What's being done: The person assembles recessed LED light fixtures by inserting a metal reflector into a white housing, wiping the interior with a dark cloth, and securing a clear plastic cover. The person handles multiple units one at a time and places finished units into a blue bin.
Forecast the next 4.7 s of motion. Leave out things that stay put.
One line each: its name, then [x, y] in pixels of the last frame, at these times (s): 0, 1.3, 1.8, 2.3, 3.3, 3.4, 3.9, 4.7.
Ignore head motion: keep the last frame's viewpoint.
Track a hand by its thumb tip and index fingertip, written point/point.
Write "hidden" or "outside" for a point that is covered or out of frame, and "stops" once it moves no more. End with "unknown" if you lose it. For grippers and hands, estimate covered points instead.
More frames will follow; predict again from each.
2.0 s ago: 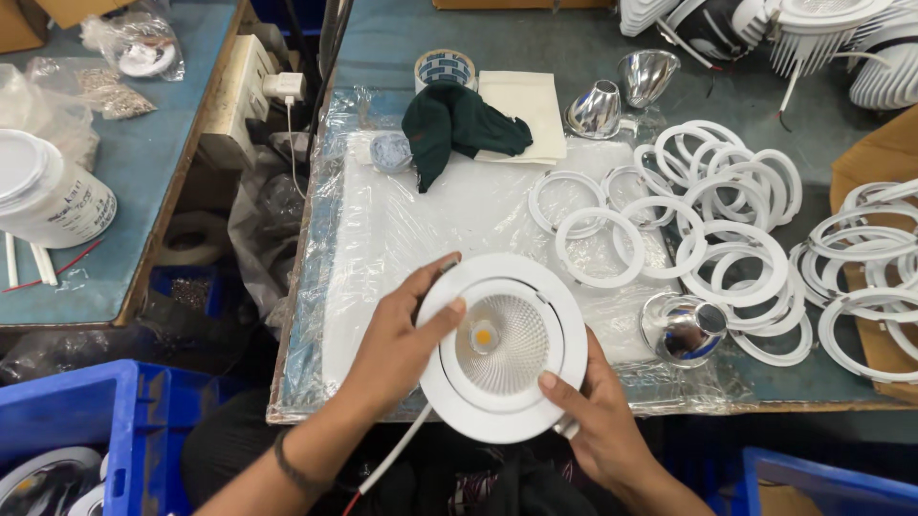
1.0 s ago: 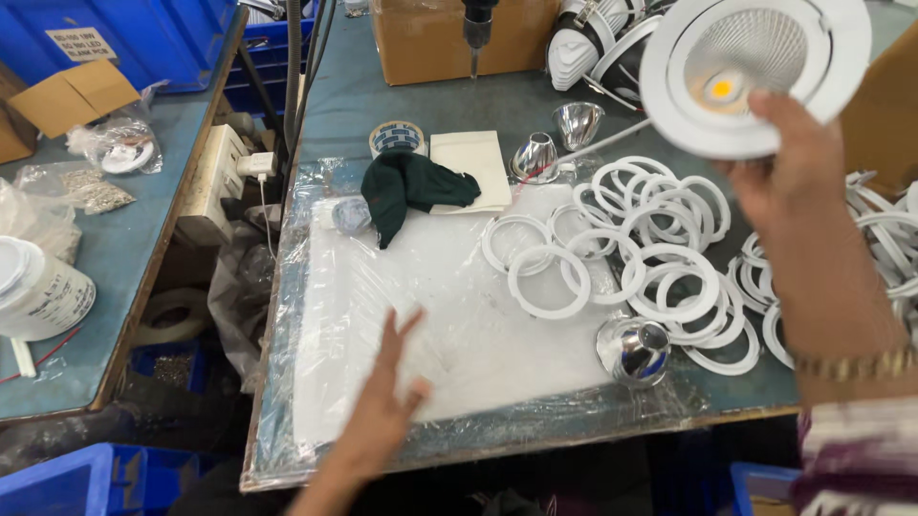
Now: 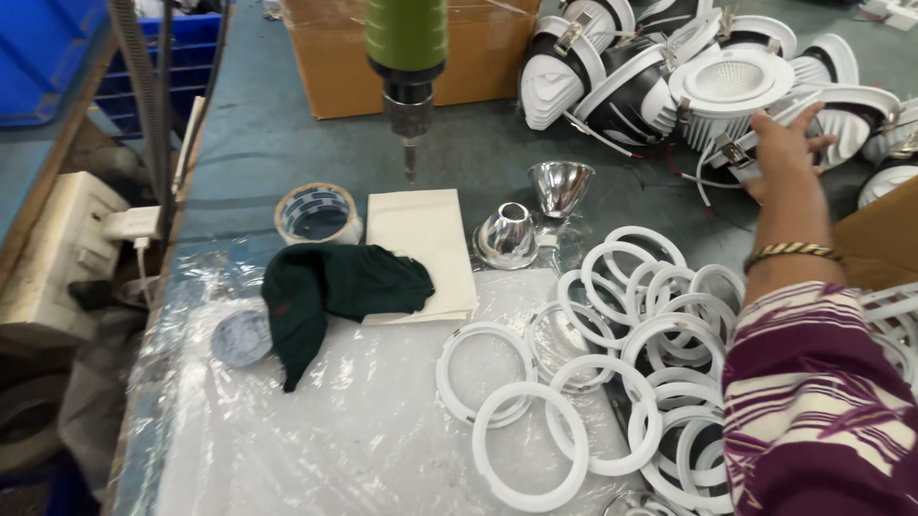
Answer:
dark green cloth: [333, 291] [333, 291] [333, 291] [333, 291] [333, 291] [333, 291] [333, 291] [321, 268]
left hand: outside/[394, 496] outside outside outside outside outside outside outside

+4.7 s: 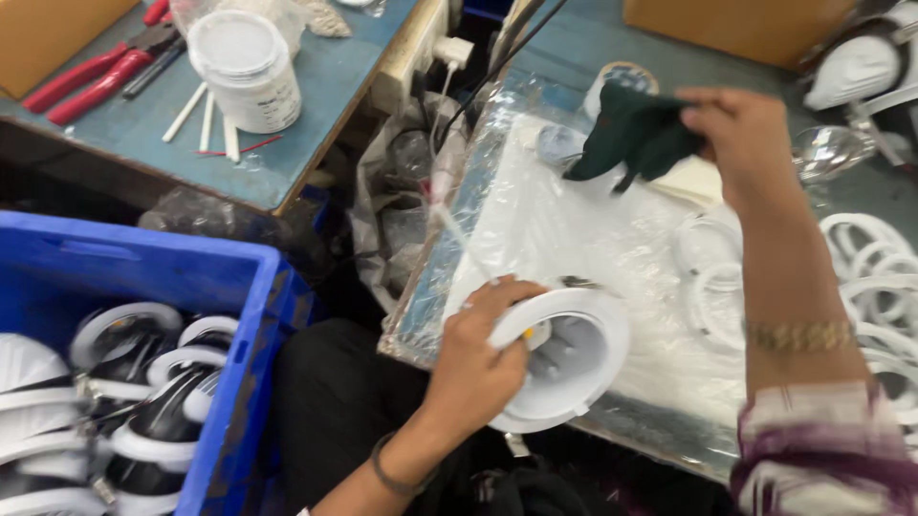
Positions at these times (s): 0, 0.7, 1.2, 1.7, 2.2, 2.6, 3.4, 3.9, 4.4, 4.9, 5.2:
white and black downlight housing: [556, 358] [516, 333] [520, 341] [512, 337] [525, 330] [563, 331] [569, 335] [563, 333] [561, 331] [563, 330] [554, 334]
dark green cloth: [635, 135] [674, 373] [678, 390] [672, 399] [686, 365] [775, 355] [690, 444] [694, 430] [683, 422] [676, 365] [661, 349]
left hand: [511, 337]/[533, 296] [491, 300]/[490, 253] [491, 308]/[490, 263] [477, 309]/[475, 264] [497, 297]/[498, 252] [553, 290]/[557, 255] [585, 276]/[597, 258] [581, 273]/[595, 260] [580, 273]/[594, 262] [563, 270]/[572, 253] [517, 314]/[509, 279]
right hand: [671, 118]/[671, 113] [683, 345]/[707, 354] [659, 318]/[645, 307] [623, 344]/[611, 328] [720, 311]/[720, 306] [864, 270]/[822, 267] [567, 354]/[539, 330] [581, 342]/[542, 315] [578, 343]/[542, 316] [570, 355]/[532, 315] [558, 365]/[532, 326]

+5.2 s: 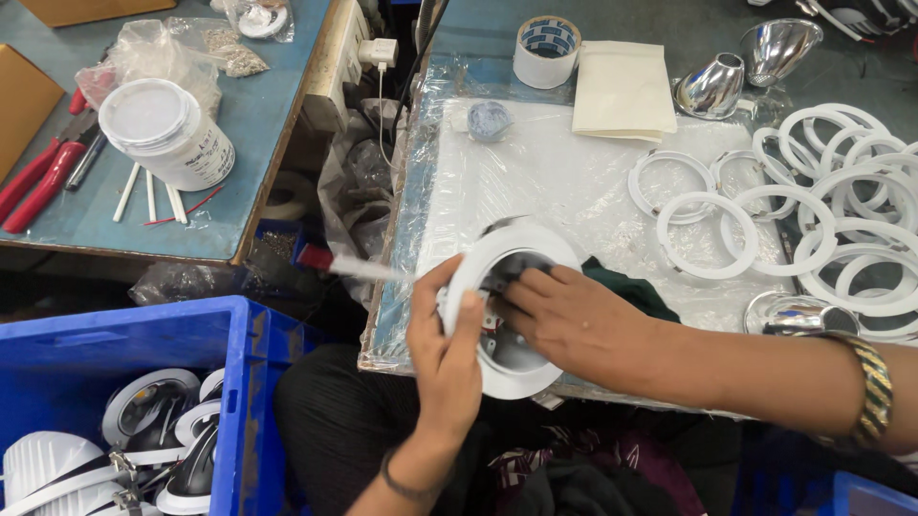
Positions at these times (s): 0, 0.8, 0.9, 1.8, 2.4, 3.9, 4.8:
white and black downlight housing: [512, 308] [501, 314] [502, 308] [469, 315] [488, 338] [526, 327] [527, 331]
dark green cloth: [628, 294] [599, 274] [588, 264] [521, 238] [562, 293] [597, 291] [594, 294]
left hand: [476, 297]/[464, 264] [476, 242]/[503, 232] [463, 254]/[491, 236] [448, 344]/[420, 275] [483, 394]/[473, 373] [494, 358]/[477, 313] [493, 368]/[477, 321]
right hand: [537, 334]/[504, 303] [539, 328]/[516, 309] [532, 324]/[505, 302] [505, 333]/[464, 301] [488, 408]/[470, 355] [524, 340]/[503, 306] [535, 358]/[501, 314]

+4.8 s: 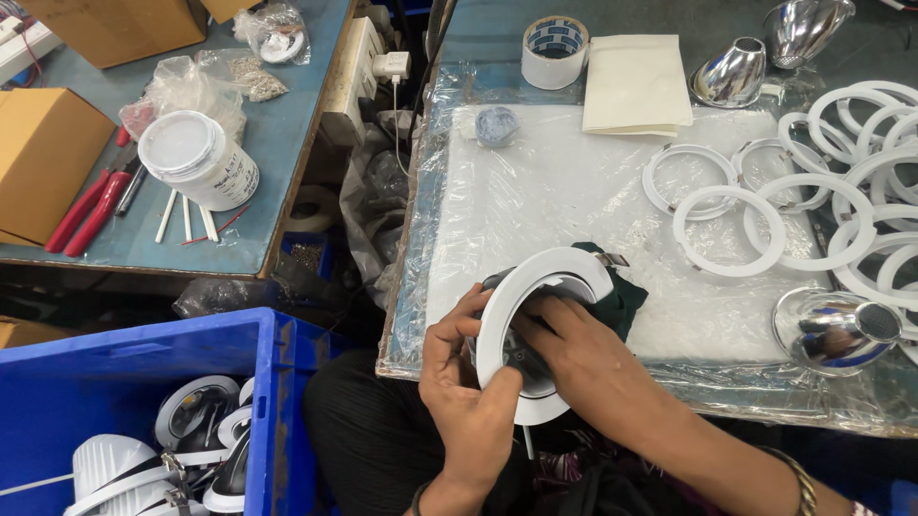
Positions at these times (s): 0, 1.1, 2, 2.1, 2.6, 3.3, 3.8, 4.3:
white and black downlight housing: [539, 334] [579, 348] [513, 338] [512, 340] [561, 278] [581, 274] [572, 274] [580, 297]
dark green cloth: [614, 294] hidden [599, 122] [583, 116] [563, 130] stops
chrome reflector cup: [729, 75] [729, 75] [729, 75] [729, 75] [729, 75] [724, 77] [822, 155] hidden
left hand: [506, 371]/[488, 325] [590, 413]/[572, 418] [463, 367]/[430, 319] [466, 364]/[433, 315] [509, 296]/[482, 246] [533, 291]/[511, 238] [524, 280]/[511, 223] [532, 306]/[518, 246]
right hand: [551, 360]/[515, 317] [614, 375]/[575, 330] [687, 107]/[692, 82] [717, 94]/[720, 61] [852, 78]/[853, 76] [677, 102]/[720, 32] [901, 153]/[815, 79] outside/[740, 494]

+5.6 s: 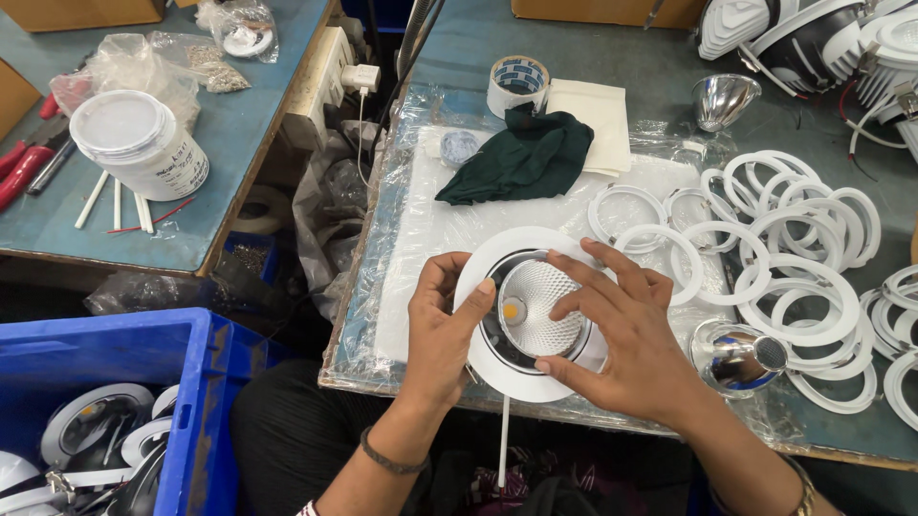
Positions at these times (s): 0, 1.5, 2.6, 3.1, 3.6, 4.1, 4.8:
white and black downlight housing: [528, 314] [529, 314] [537, 324] [542, 339] [513, 327] [470, 317] [501, 254]
chrome reflector cup: [542, 308] [532, 308] [537, 320] [540, 335] [511, 323] [468, 312] [501, 247]
white plastic ring: [658, 264] [658, 264] [658, 264] [658, 264] [658, 264] [658, 264] [669, 235]
left hand: [489, 283]/[480, 264] [500, 301]/[485, 257] [510, 309]/[489, 264] [533, 303]/[501, 264] [462, 269]/[482, 262] [447, 276]/[455, 238] [459, 251]/[459, 207]
right hand: [542, 369]/[561, 324] [529, 365]/[524, 300] [559, 351]/[521, 234] [554, 386]/[503, 242] [592, 290]/[608, 220] [548, 276]/[546, 226] [645, 274]/[647, 180]

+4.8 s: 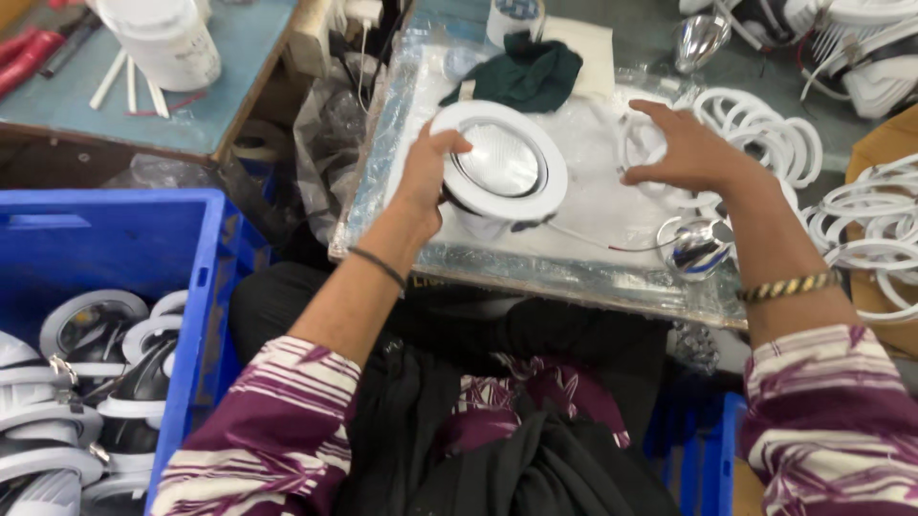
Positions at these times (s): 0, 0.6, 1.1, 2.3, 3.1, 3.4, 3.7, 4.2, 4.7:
white and black downlight housing: [498, 162] [518, 209] [529, 214] [526, 221] [510, 230] [491, 216] [497, 209] [506, 205] [492, 212]
chrome reflector cup: [498, 156] [515, 205] [534, 212] [533, 219] [513, 227] [493, 210] [500, 205] [508, 203] [492, 201]
white plastic ring: [645, 146] [544, 199] [537, 204] [533, 214] [512, 223] [492, 207] [499, 202] [509, 200] [493, 203]
left hand: [461, 152]/[461, 119] [474, 191]/[481, 150] [479, 196]/[490, 168] [505, 215]/[489, 174] [482, 214]/[471, 182] [459, 199]/[445, 170] [468, 186]/[455, 146] [511, 172]/[523, 137] [508, 249]/[518, 185]
right hand: [624, 185]/[629, 105] [528, 259]/[535, 150] [511, 253]/[534, 150] [507, 267]/[533, 167] [535, 182]/[523, 179] [521, 168]/[505, 167] [553, 185]/[547, 172] [552, 197]/[562, 174] [580, 199]/[576, 174]

